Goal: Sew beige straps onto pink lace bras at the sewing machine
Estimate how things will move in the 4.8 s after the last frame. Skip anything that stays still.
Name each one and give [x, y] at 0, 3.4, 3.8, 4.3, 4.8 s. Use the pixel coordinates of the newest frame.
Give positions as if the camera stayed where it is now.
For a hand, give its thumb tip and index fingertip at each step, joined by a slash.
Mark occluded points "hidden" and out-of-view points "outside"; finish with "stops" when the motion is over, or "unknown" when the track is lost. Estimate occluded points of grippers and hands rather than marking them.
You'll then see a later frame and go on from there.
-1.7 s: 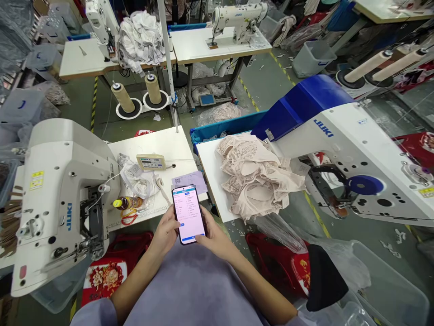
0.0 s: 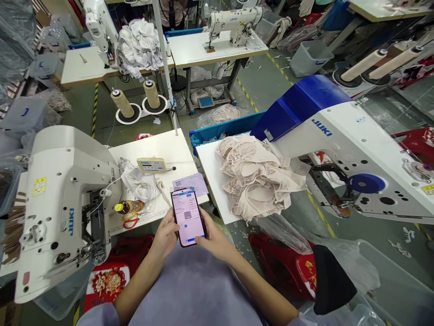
black smartphone: [189, 217] [207, 213] [207, 209] [208, 211] [218, 228]
left hand: [181, 227]/[184, 204] [205, 204]/[207, 199] [199, 195]/[204, 198] [197, 196]/[206, 199] [211, 216]/[221, 218]
right hand: [195, 239]/[195, 206] [210, 232]/[210, 201] [207, 229]/[211, 199] [210, 231]/[214, 204] [224, 224]/[222, 222]

